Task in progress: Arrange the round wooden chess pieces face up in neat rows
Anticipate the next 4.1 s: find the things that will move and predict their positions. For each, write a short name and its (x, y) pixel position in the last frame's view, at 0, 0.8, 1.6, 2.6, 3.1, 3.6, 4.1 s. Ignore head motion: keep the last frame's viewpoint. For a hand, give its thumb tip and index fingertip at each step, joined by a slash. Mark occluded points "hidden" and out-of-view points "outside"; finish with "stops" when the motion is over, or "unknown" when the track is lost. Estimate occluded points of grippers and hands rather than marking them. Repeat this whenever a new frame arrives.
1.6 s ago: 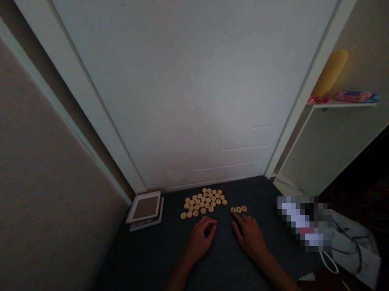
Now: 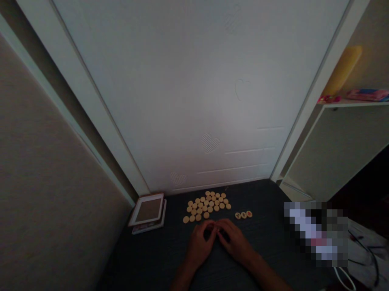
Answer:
right hand: (220, 233)/(213, 225) (222, 227)/(217, 225) (221, 224)/(218, 222) (224, 227)/(217, 226) (224, 227)/(216, 223) (224, 230)/(214, 227) (219, 226)/(217, 224)

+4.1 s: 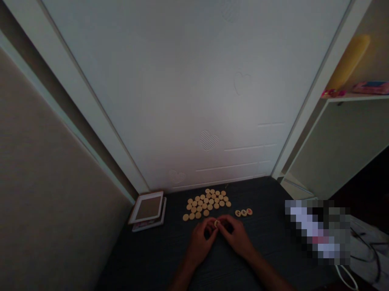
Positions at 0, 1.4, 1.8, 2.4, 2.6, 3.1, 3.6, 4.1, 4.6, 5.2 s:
round wooden chess piece: (217, 223) (232, 215) stops
round wooden chess piece: (206, 213) (206, 213) (206, 213) (214, 221) stops
right hand: (218, 225)/(216, 222) (234, 231)/(231, 216) (234, 231)/(230, 217) (231, 236)/(226, 226) (226, 232)/(220, 222) (219, 229)/(214, 224) (220, 226)/(215, 223) (219, 230)/(215, 225) (219, 228)/(216, 221) (220, 230)/(216, 221)

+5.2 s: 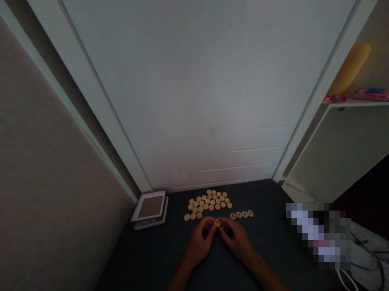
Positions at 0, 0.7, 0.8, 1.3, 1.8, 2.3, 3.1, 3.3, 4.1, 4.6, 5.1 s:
left hand: (216, 225)/(217, 222) (217, 225)/(217, 222) (217, 225)/(217, 221) (216, 224)/(217, 219) (217, 225)/(217, 220) (217, 224)/(217, 218) (216, 222)/(215, 216) (216, 223)/(215, 216) (218, 226)/(217, 219) (216, 223)/(215, 217) (216, 224)/(214, 215)

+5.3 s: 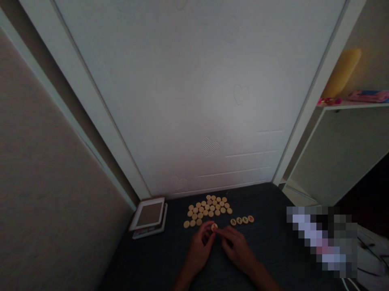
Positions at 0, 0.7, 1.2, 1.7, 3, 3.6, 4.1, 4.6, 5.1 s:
round wooden chess piece: (214, 227) (216, 232) (218, 233) (226, 224) stops
left hand: (216, 233)/(215, 225) (218, 236)/(218, 228) (216, 240)/(218, 229) (217, 237)/(218, 228) (217, 236)/(220, 234) (238, 246)/(238, 229) (241, 241)/(238, 226) (232, 240)/(232, 225) (204, 242)/(204, 227)
right hand: (223, 241)/(213, 231) (222, 237)/(216, 230) (219, 237)/(217, 233) (230, 230)/(226, 224) (232, 239)/(226, 224) (250, 235)/(246, 222) (250, 233)/(246, 221) (253, 232)/(249, 222) (254, 236)/(249, 232)

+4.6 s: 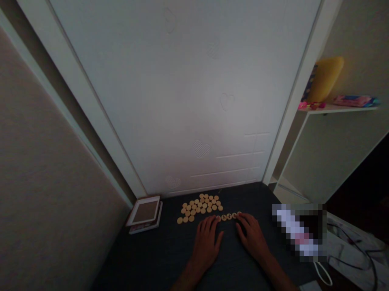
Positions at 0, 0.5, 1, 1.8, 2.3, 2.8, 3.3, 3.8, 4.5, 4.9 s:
round wooden chess piece: (191, 218) (191, 218) (197, 219) (209, 235) (209, 236) (208, 233) stops
left hand: (220, 233)/(220, 220) (195, 235)/(195, 223) (200, 234)/(201, 222) (207, 238)/(209, 235) (207, 236)/(208, 236) (205, 235)/(208, 232) (207, 236)/(208, 231) (207, 235)/(208, 233) (207, 235)/(208, 231) (207, 236)/(209, 228)
right hand: (239, 226)/(236, 217) (240, 229)/(235, 226) (233, 237)/(228, 234) (214, 242)/(206, 236) (212, 239)/(207, 235) (210, 239)/(206, 233) (211, 237)/(207, 232) stops

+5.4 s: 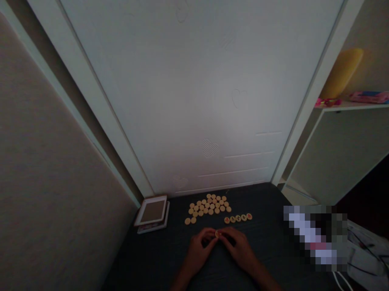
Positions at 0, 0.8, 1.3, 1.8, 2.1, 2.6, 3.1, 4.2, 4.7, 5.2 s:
right hand: (221, 238)/(216, 234) (223, 241)/(215, 235) (225, 243)/(215, 234) (226, 245)/(214, 236) (226, 243)/(214, 233) (227, 244)/(215, 233) (228, 246)/(214, 235) (221, 238)/(218, 234) (223, 236)/(219, 234) (227, 234)/(221, 230)

